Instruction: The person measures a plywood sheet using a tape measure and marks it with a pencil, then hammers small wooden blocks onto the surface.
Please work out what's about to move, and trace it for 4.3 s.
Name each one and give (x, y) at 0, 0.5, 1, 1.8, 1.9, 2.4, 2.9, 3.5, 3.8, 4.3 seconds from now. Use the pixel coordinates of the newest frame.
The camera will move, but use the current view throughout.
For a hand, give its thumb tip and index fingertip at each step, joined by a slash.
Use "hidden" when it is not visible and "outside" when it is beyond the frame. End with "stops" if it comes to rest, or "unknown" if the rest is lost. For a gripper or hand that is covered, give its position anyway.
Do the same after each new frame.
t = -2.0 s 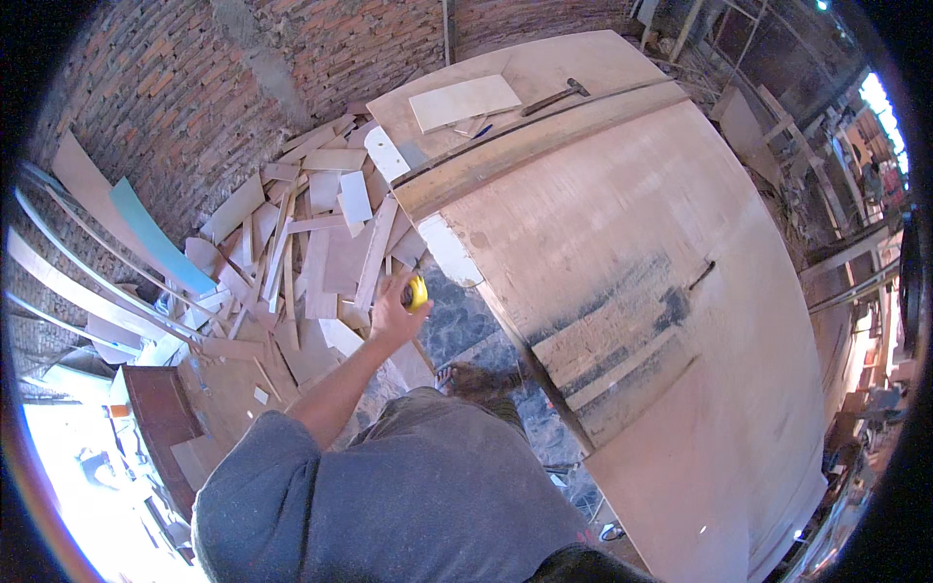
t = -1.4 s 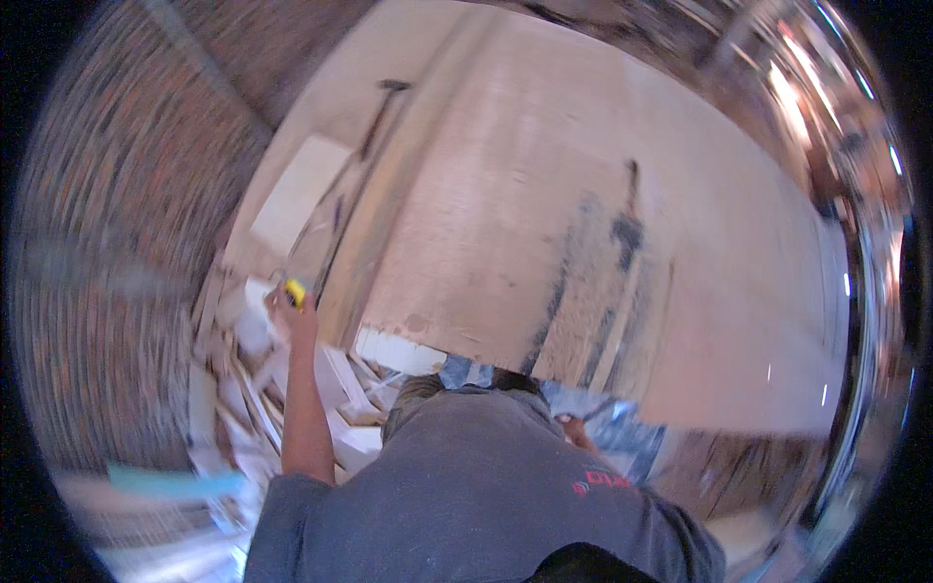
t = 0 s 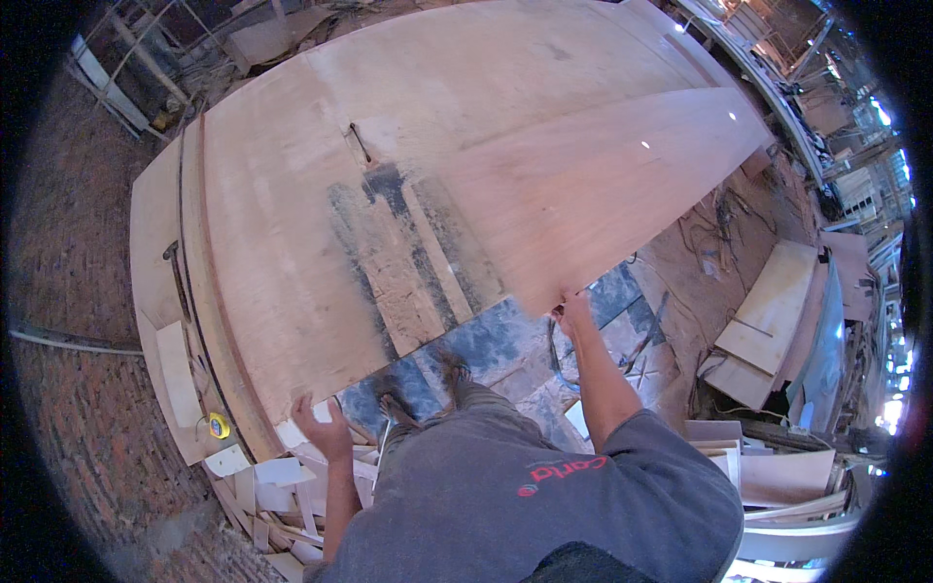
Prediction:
long reddish plywood sheet: (627, 172) (559, 220) (496, 263) (487, 281) (485, 280) (478, 273) (468, 266) (465, 266) (460, 262) (467, 243)
left hand: (329, 403)/(310, 394) (391, 383)/(395, 389) (347, 432)/(353, 433) (357, 457)/(372, 452) (375, 436)/(384, 433) (371, 413)/(371, 419) (354, 401)/(353, 406) (348, 395)/(349, 401) (343, 392)/(345, 395) (351, 380)/(353, 408)
right hand: (561, 282)/(562, 281) (453, 375)/(454, 370) (466, 411)/(462, 401) (658, 255)/(646, 266) (656, 249)/(643, 258) (644, 239)/(633, 249) (633, 237)/(625, 249) (629, 233)/(624, 242) (624, 231)/(617, 240) (620, 225)/(617, 234)

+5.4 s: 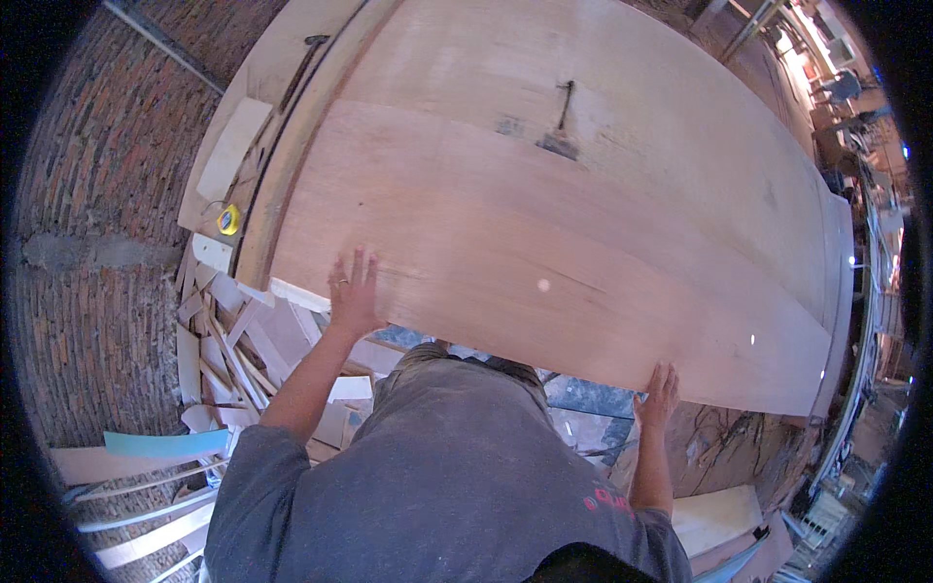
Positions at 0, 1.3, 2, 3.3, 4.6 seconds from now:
long reddish plywood sheet: (566, 265) (554, 269) (558, 255) (566, 283) (501, 274)
left hand: (385, 319)/(374, 256) (372, 295)/(372, 248) (373, 287)/(373, 242) (355, 231)/(346, 218) (341, 296)/(335, 275)
right hand: (640, 398)/(663, 363) (662, 375)/(675, 349) (660, 376)/(674, 346) (654, 371)/(662, 355) (526, 392)/(536, 391)

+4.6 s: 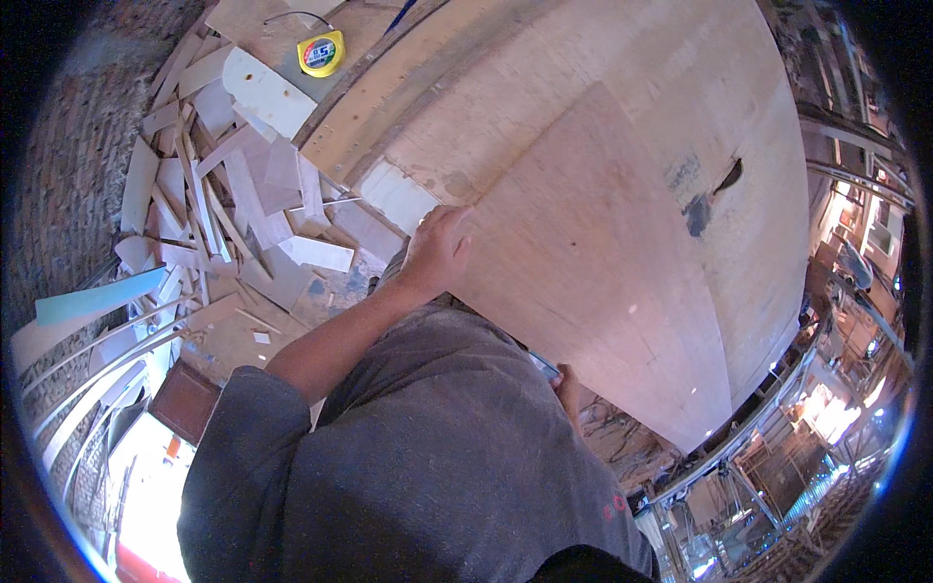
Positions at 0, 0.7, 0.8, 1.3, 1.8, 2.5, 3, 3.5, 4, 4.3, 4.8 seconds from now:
long reddish plywood sheet: (620, 291) (631, 303) (635, 303) (635, 304) (626, 302) (626, 292) (647, 313) (633, 300) (630, 292) (629, 283) (635, 281)
left hand: (466, 237)/(469, 208) (519, 198)/(513, 162) (538, 186)/(534, 148) (586, 117)/(593, 84) (517, 187)/(516, 168) (417, 292)/(404, 284) (470, 294)/(453, 292) (511, 296)/(504, 290) (507, 273)/(498, 267) (486, 248)/(472, 247) (496, 290)/(515, 225)
right hand: (558, 367)/(559, 364) (567, 364)/(545, 360) (568, 366)/(547, 362) (570, 369)/(549, 365) (568, 362)/(552, 359) (560, 337)/(547, 337) (561, 384)/(558, 379) (643, 406)/(629, 396) (642, 399)/(633, 391) (639, 392)/(630, 383) (632, 386)/(621, 378)

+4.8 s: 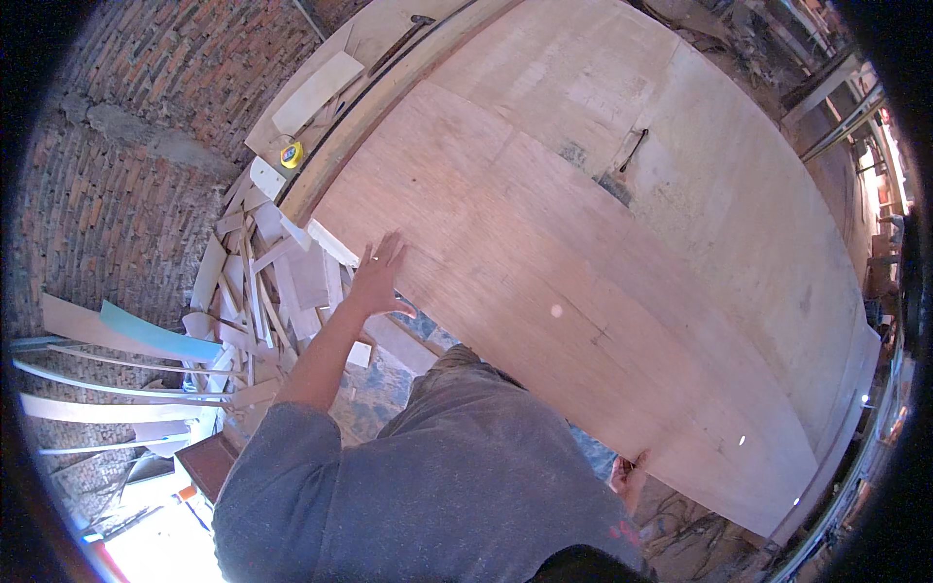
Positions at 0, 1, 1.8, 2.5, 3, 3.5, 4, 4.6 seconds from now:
long reddish plywood sheet: (583, 302) (590, 291) (592, 287) (577, 285) (583, 284) (585, 288) (597, 276) (594, 269)
left hand: (409, 309)/(405, 243) (409, 293)/(418, 227) (409, 287)/(420, 223) (420, 285)/(428, 215) (419, 278)/(434, 209) (409, 271)/(426, 205) unknown
right hand: (650, 451)/(638, 448) (665, 455)/(652, 456) (668, 448)/(653, 451) (605, 418)/(646, 390) (605, 416)/(645, 389) (604, 414)/(643, 390) (606, 409)/(647, 385) (609, 407)/(648, 383)

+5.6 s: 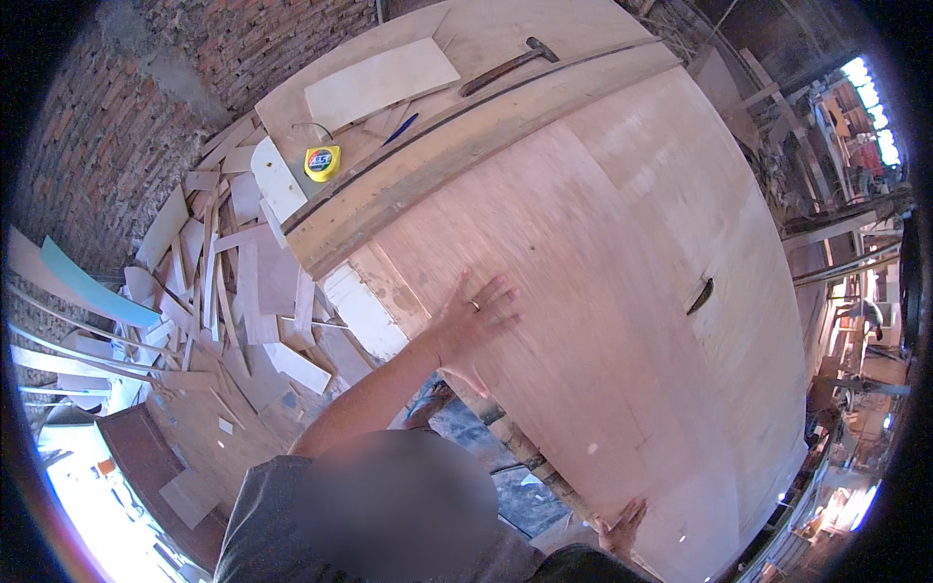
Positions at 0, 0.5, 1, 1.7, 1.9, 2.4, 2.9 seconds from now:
long reddish plywood sheet: (627, 386) (629, 394) (634, 410) (624, 406) (629, 400) (614, 371) (612, 355)
left hand: (486, 393)/(522, 315) (479, 389)/(515, 311) (463, 375)/(509, 301) (463, 376)/(501, 300) (474, 379)/(512, 307) (319, 255)/(312, 237) (276, 280)/(268, 260)
right hand: (599, 520)/(638, 499) (595, 520)/(636, 499) (585, 515)/(626, 497) (590, 515)/(629, 497) (599, 515)/(631, 498) (545, 263)/(561, 249) (557, 151)/(578, 144)

